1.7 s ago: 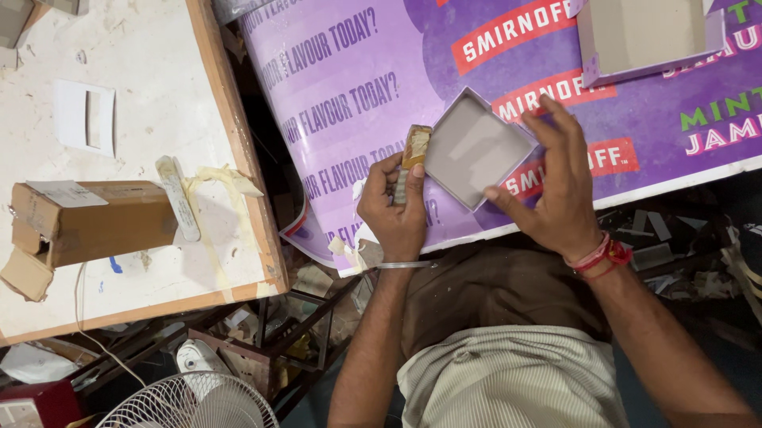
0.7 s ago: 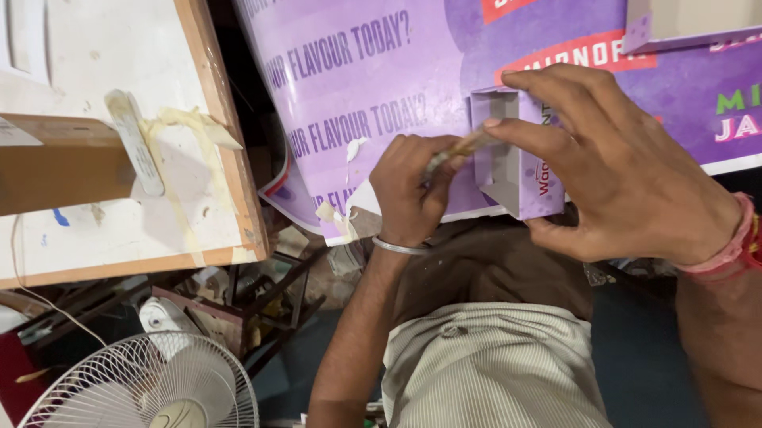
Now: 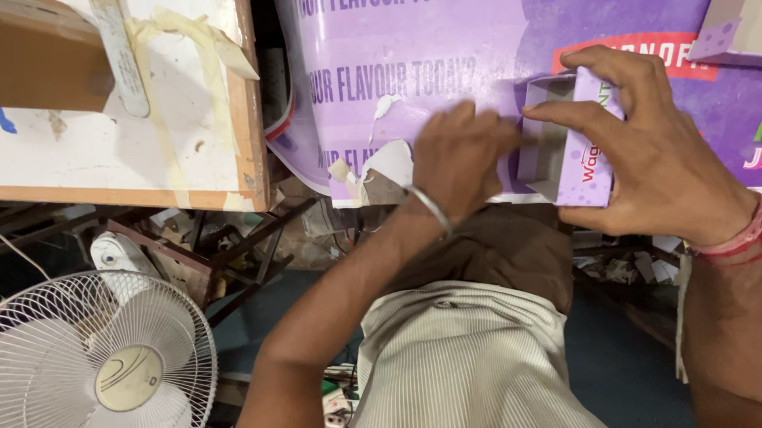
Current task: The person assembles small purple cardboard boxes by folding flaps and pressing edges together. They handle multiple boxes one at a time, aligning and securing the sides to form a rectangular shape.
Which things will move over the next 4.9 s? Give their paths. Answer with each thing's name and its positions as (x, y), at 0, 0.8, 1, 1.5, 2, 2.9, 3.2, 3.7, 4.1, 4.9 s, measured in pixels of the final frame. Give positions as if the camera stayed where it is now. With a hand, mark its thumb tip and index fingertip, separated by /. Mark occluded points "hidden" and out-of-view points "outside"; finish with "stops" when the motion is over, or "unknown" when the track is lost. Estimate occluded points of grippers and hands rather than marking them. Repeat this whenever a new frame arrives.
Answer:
small purple cardboard box: (568, 138) (569, 152) (575, 152) (576, 150) (571, 154) (602, 133) (550, 265) hidden hidden hidden
small purple cardboard box: (731, 31) (731, 31) (731, 31) (731, 31) (731, 31) (731, 31) (731, 31) (731, 31) (732, 66) (537, 145)
flat tape-wrapped creasing tool: (523, 102) (504, 126) (509, 133) (515, 132) (507, 129) (523, 183) (455, 116) (465, 118) (465, 114) (495, 86)
left hand: (501, 159)/(517, 140) (491, 142)/(490, 127) (498, 146)/(499, 133) (500, 147)/(500, 128) (492, 142)/(503, 128) (494, 185)/(508, 180) (461, 124)/(443, 111) (478, 127)/(461, 108) (476, 126)/(459, 108) (525, 178)/(509, 121)
right hand: (562, 204)/(535, 117) (535, 254)/(584, 224) (587, 191)/(659, 138) (583, 133)/(594, 100) (545, 178)/(618, 174) (603, 143)/(660, 114) (543, 236)/(522, 207) (654, 115)/outside (619, 128)/(695, 78) (551, 202)/(585, 170)

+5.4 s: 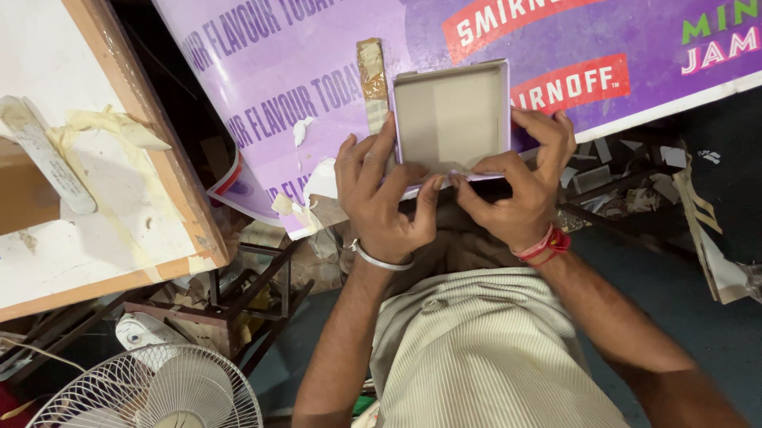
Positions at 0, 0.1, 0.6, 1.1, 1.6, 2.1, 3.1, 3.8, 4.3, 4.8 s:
small purple cardboard box: (452, 121) (454, 118) (450, 112) (455, 121) (454, 114) (494, 117) (487, 110) (483, 115) (510, 134) (503, 124)
flat tape-wrapped creasing tool: (374, 86) (374, 86) (374, 86) (374, 86) (374, 86) (387, 106) (451, 164) (453, 163) (430, 113) (442, 83)
left hand: (438, 179)/(420, 175) (437, 179)/(421, 175) (439, 173)/(421, 162) (439, 172)/(421, 160) (389, 120)/(348, 80) (389, 131)/(384, 93) (432, 175)/(434, 146) (427, 180)/(434, 163) (423, 121)/(421, 106) (412, 115)/(430, 90)
right hand: (458, 177)/(483, 168) (457, 174)/(485, 166) (461, 170)/(459, 165) (462, 169)/(460, 166) (466, 179)/(491, 113) (497, 196)/(526, 64) (470, 182)/(463, 95) (474, 189)/(457, 111) (486, 225)/(509, 200) (502, 183)/(513, 173)

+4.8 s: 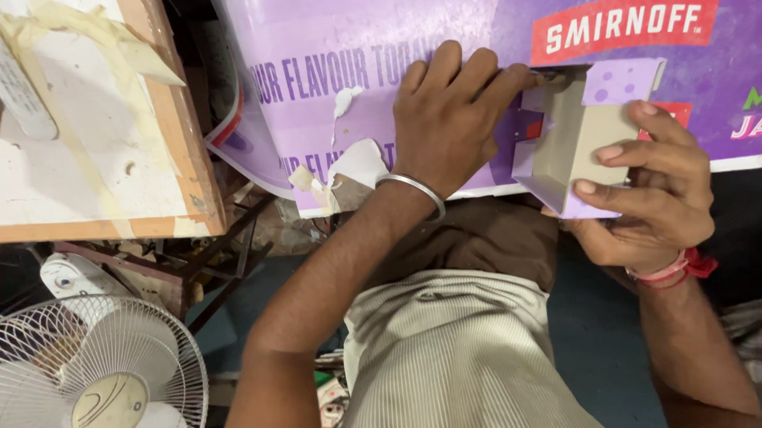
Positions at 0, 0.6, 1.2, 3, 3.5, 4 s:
small purple cardboard box: (583, 138) (591, 134) (586, 117) (606, 119) stops
flat tape-wrapped creasing tool: (535, 78) (541, 121) (540, 154) (559, 114) (556, 109) (554, 110)
left hand: (484, 105)/(519, 83) (495, 130)/(524, 116) (499, 162)/(523, 147) (523, 130)/(551, 111) (515, 125)/(545, 105) (516, 125)/(545, 104)
right hand: (562, 199)/(586, 194) (560, 201)/(593, 189) (550, 186)/(590, 170) unknown

